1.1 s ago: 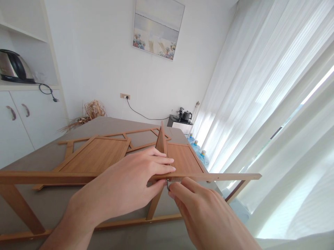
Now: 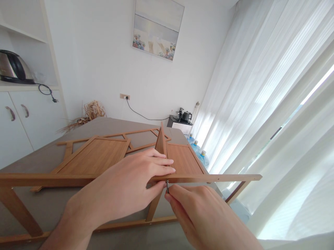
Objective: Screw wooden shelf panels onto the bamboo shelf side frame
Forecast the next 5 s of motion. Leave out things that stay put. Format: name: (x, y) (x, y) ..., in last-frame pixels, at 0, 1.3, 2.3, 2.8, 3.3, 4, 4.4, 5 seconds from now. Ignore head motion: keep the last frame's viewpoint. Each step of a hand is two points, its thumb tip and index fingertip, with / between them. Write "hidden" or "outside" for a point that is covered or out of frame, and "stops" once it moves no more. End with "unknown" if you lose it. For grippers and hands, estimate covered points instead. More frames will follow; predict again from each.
right hand: (177, 197)/(176, 211) (164, 197)/(157, 212) (173, 199)/(173, 214) (175, 200)/(173, 214) (162, 205)/(156, 214) (170, 198)/(171, 214) (176, 200)/(175, 218) (164, 207)/(162, 222)

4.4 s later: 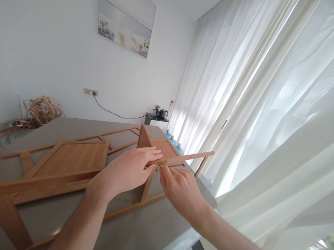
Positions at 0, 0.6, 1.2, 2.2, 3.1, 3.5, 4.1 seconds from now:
right hand: (165, 172)/(165, 183) (157, 179)/(157, 188) (165, 171)/(166, 181) (157, 179)/(155, 186) (168, 171)/(168, 182) (159, 170)/(157, 180) (161, 172)/(163, 182)

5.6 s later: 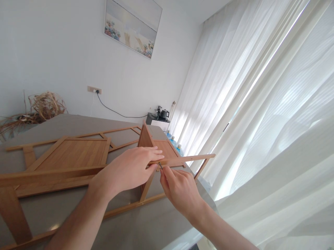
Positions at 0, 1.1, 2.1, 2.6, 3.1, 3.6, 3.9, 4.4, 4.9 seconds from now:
right hand: (164, 172)/(166, 181) (162, 171)/(162, 181) (167, 170)/(170, 180) (169, 170)/(171, 179) (161, 173)/(162, 182) (167, 172)/(167, 180) (176, 173)/(170, 180) (163, 172)/(166, 181) (165, 173)/(167, 183)

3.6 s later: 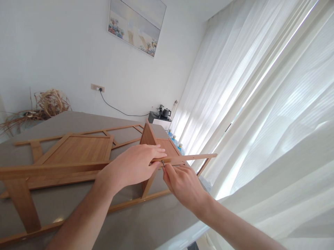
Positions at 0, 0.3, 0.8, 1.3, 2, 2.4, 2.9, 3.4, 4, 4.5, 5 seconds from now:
right hand: (169, 169)/(169, 178) (178, 171)/(172, 177) (165, 170)/(168, 179) (167, 171)/(169, 180) (174, 171)/(170, 181) (180, 171)/(173, 174) (165, 170)/(165, 177) (163, 172)/(164, 180) (168, 169)/(169, 179) (170, 169)/(169, 178) (174, 167)/(173, 177)

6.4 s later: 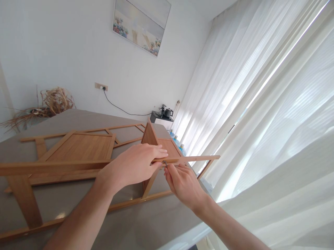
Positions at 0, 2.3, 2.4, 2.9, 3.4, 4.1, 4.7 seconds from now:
small metal hex key: (166, 165) (165, 165) (165, 165) (165, 166) (166, 164) (165, 164) (162, 170)

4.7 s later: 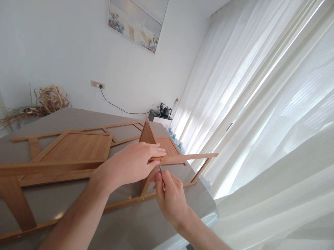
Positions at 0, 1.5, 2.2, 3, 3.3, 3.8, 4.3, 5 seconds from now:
small metal hex key: (160, 169) (164, 163) (163, 163) (163, 161) (162, 163) (161, 164) stops
left hand: (160, 159)/(169, 156) (160, 158)/(169, 156) (161, 159)/(169, 153) (161, 159)/(169, 154) (161, 161)/(168, 155) (162, 169)/(169, 153) (164, 169)/(169, 154) (160, 167)/(167, 154)
right hand: (159, 174)/(156, 183) (163, 170)/(162, 179) (167, 167)/(167, 176) (165, 167)/(165, 176) (162, 168)/(161, 178) (163, 170)/(162, 179) (164, 170)/(164, 178) (160, 171)/(157, 181)

